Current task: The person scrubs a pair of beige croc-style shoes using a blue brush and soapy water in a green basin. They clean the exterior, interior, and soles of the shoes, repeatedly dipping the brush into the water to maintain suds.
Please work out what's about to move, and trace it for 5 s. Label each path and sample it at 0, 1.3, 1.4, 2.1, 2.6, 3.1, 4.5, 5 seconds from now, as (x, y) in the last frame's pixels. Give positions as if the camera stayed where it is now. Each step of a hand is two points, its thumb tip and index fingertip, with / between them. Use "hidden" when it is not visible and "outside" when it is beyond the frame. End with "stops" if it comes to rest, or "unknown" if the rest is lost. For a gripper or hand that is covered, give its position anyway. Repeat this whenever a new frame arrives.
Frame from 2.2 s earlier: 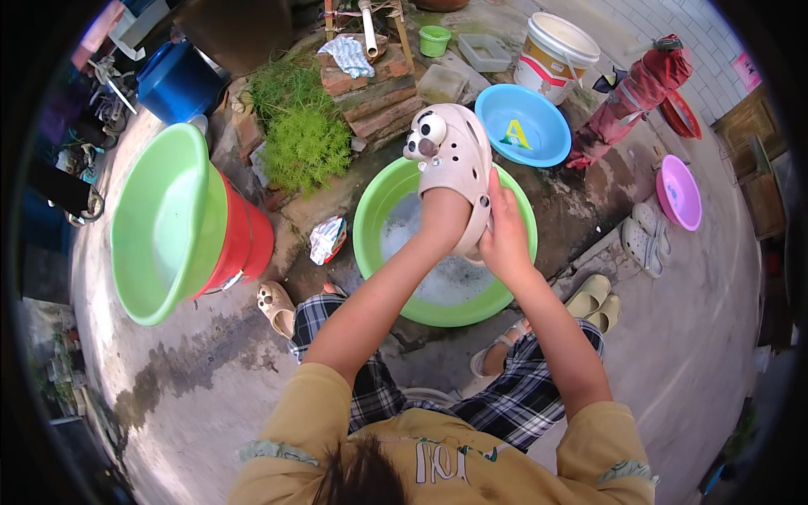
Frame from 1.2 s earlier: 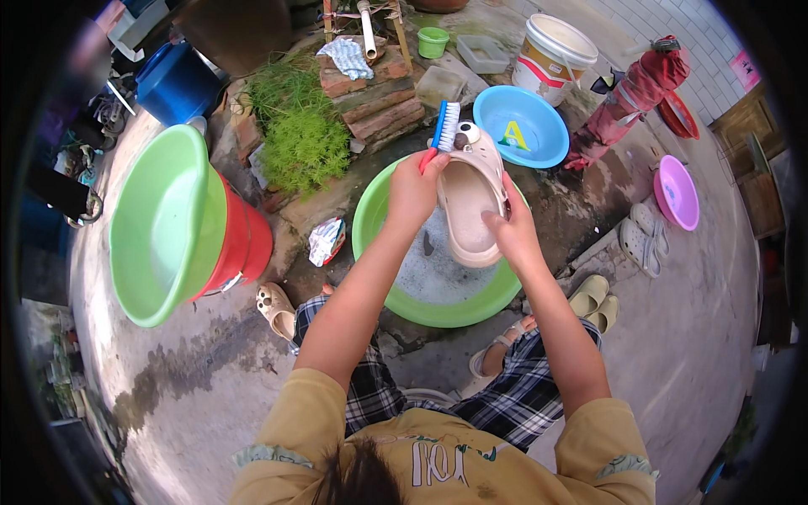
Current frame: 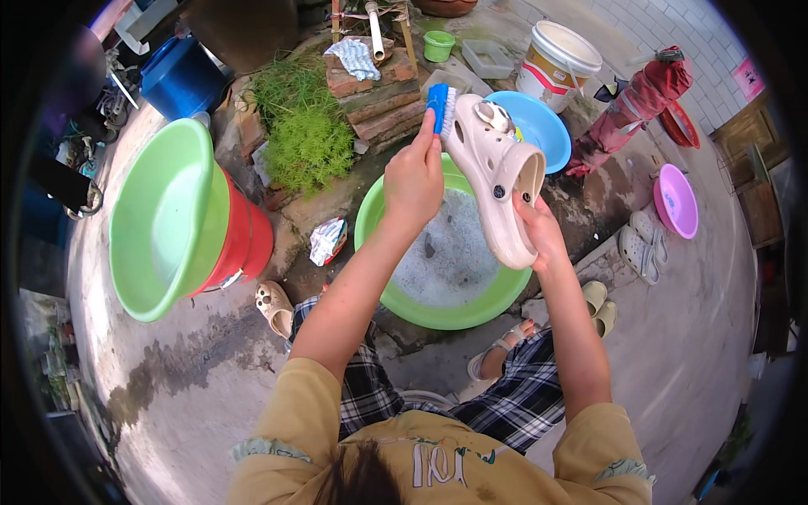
beige clog with cartoon face: (495, 174) (485, 181) (480, 177) (475, 188) (463, 183) (506, 174) (553, 147) (521, 163)
blue scrub brush: (438, 117) (472, 144) (434, 132) (435, 146) (496, 193) (440, 134) (516, 206) (504, 190)
left hand: (439, 141)/(430, 112) (466, 167)/(465, 146) (435, 149)/(430, 129) (440, 162)/(435, 146) (481, 201)/(483, 180) (427, 143)/(436, 135) (503, 231)/(508, 204) (493, 215)/(497, 184)
right hand: (515, 192)/(508, 181) (514, 207)/(520, 177) (518, 209)/(520, 180) (516, 215)/(513, 186) (517, 218)/(512, 190) (531, 195)/(531, 184) (548, 170)/(559, 163) (518, 175)/(532, 183)

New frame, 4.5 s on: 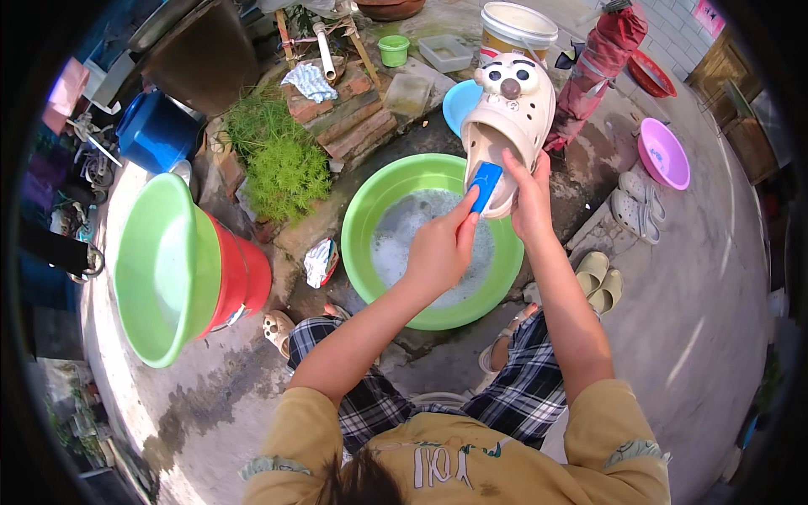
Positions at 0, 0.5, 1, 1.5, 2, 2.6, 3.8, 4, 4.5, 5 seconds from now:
beige clog with cartoon face: (509, 126) (483, 149) (469, 163) (513, 163) (515, 167) (509, 163) (489, 170) (517, 159) (475, 139) (449, 153)
blue scrub brush: (481, 194) (468, 180) (460, 180) (470, 186) (478, 214) (483, 192) (485, 207) (487, 217) (470, 199) (427, 158)
left hand: (472, 222)/(473, 193) (462, 208)/(461, 176) (452, 193)/(454, 170) (459, 217)/(458, 178) (474, 237)/(482, 200) (473, 214)/(474, 172) (480, 236)/(483, 193) (482, 242)/(485, 200) (466, 228)/(468, 185) (417, 182)/(426, 147)
right hand: (507, 151)/(521, 141) (481, 162)/(500, 167) (481, 161)/(485, 170) (530, 149)/(506, 147) (510, 158)/(505, 159) (503, 164)/(508, 154) (504, 165)/(489, 163) (518, 155)/(507, 152) (481, 166)/(503, 140) (465, 218)/(488, 149)

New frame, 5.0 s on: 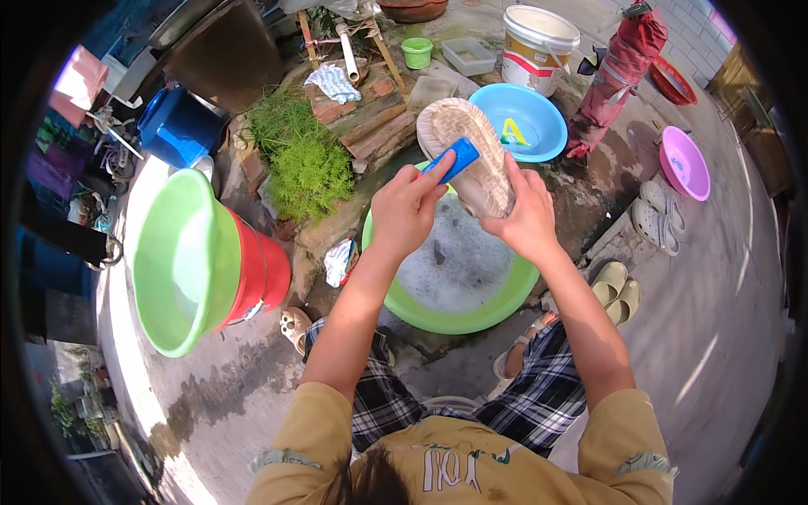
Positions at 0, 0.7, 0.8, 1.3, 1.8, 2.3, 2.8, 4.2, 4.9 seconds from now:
beige clog with cartoon face: (470, 159) (456, 157) (460, 145) (453, 160) (453, 201) (438, 225) (440, 205) (475, 160) (487, 151)
blue scrub brush: (448, 164) (493, 208) (462, 177) (414, 139) (377, 130) (389, 147) (363, 222) (429, 161) (471, 185)
left hand: (437, 188)/(447, 154) (467, 217)/(483, 186) (449, 197)/(458, 163) (419, 170)/(408, 132) (390, 157)/(376, 119) (331, 176)/(380, 136) (364, 164)/(388, 172) (449, 189)/(438, 150) (453, 195)/(450, 155)
right hand: (485, 225)/(509, 157) (489, 226)/(508, 152) (492, 220)/(511, 145) (488, 233)/(486, 156) (506, 246)/(477, 187) (505, 219)/(471, 219) (520, 173)/(487, 185) (509, 187)/(496, 186) (522, 195)/(507, 190)

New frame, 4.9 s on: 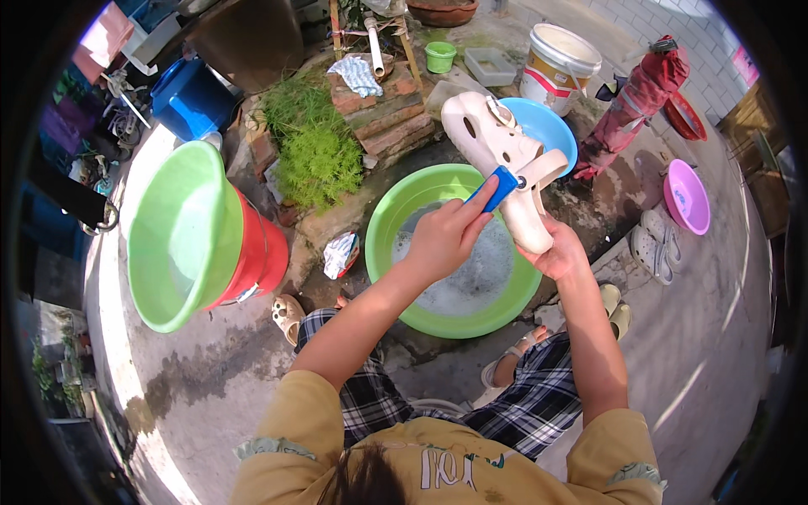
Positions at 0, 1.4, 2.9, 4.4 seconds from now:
beige clog with cartoon face: (504, 162) (484, 172) (476, 192) (478, 211)
blue scrub brush: (490, 193) (426, 153) (492, 199) (493, 217)
left hand: (470, 200)/(473, 161) (438, 170)/(424, 147) (482, 213)/(484, 176) (478, 230)/(485, 189)
right hand: (533, 208)/(518, 203) (500, 213)/(495, 208) (522, 221)/(529, 206) (515, 236)/(521, 219)

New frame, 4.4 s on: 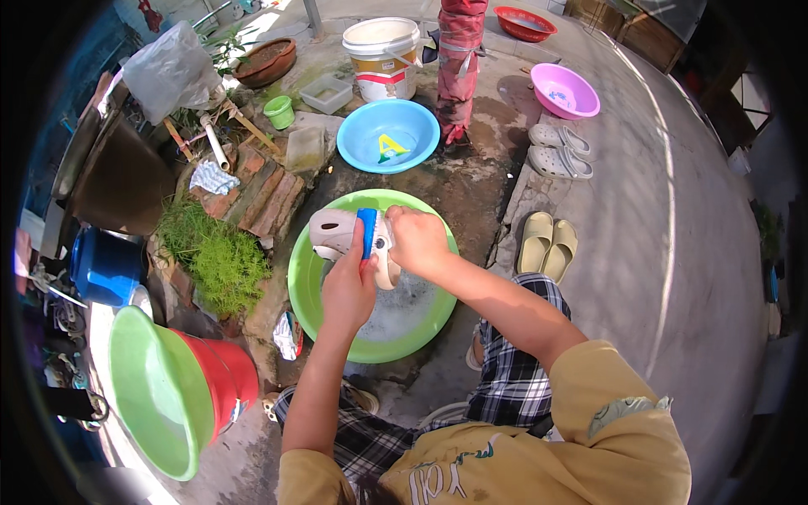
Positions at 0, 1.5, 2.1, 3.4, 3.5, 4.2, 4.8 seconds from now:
beige clog with cartoon face: (352, 240) (341, 227) (341, 225) (348, 243) (347, 244) (355, 236) (363, 230)
blue scrub brush: (366, 237) (363, 229) (275, 221) (281, 211) (280, 211) (300, 218) (292, 218)
left hand: (361, 256)/(344, 220) (365, 248)/(354, 216) (306, 234)/(289, 207) (297, 236)/(283, 219) (297, 236)/(283, 218) (308, 239)/(281, 208) (305, 236)/(278, 207)
right hand: (397, 240)/(393, 222) (392, 231)/(389, 210) (388, 225)/(381, 202) (376, 243)/(377, 233) (376, 244)/(376, 235) (378, 240)/(371, 230) (388, 236)/(380, 230)

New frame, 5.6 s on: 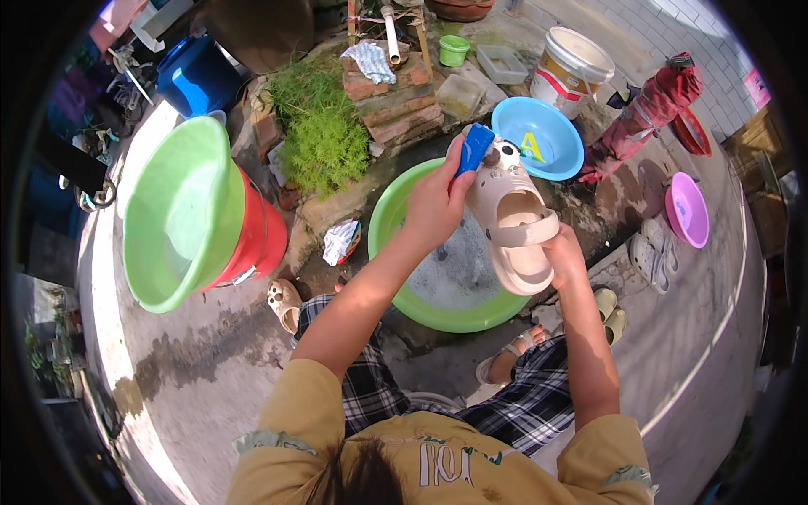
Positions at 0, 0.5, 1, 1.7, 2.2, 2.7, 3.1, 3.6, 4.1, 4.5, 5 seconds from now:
beige clog with cartoon face: (509, 212) (510, 201) (505, 200) (518, 169) (504, 195) (496, 191) (488, 192) (542, 178) (536, 191) (542, 185) (530, 213)
blue scrub brush: (472, 154) (441, 134) (447, 130) (445, 138) (476, 151) (446, 140) (439, 136) (480, 163) (462, 161) (341, 172) (285, 353)
left hand: (463, 166)/(452, 131) (448, 159)/(430, 121) (458, 160)/(443, 123) (447, 156)/(433, 133) (468, 173)/(465, 127) (460, 167)/(450, 135) (450, 157)/(445, 135) (478, 176)/(478, 155) (457, 157)/(456, 182) (356, 192)/(341, 210) (302, 343)/(298, 350)
right hand: (524, 233)/(517, 220) (530, 222)/(528, 215) (524, 220)/(522, 213) (545, 205)/(554, 177) (527, 219)/(541, 193) (531, 220)/(540, 195) (525, 219)/(540, 196) (541, 207)/(522, 199) (553, 206)/(514, 208) (548, 211)/(533, 212) (542, 231)/(531, 232)

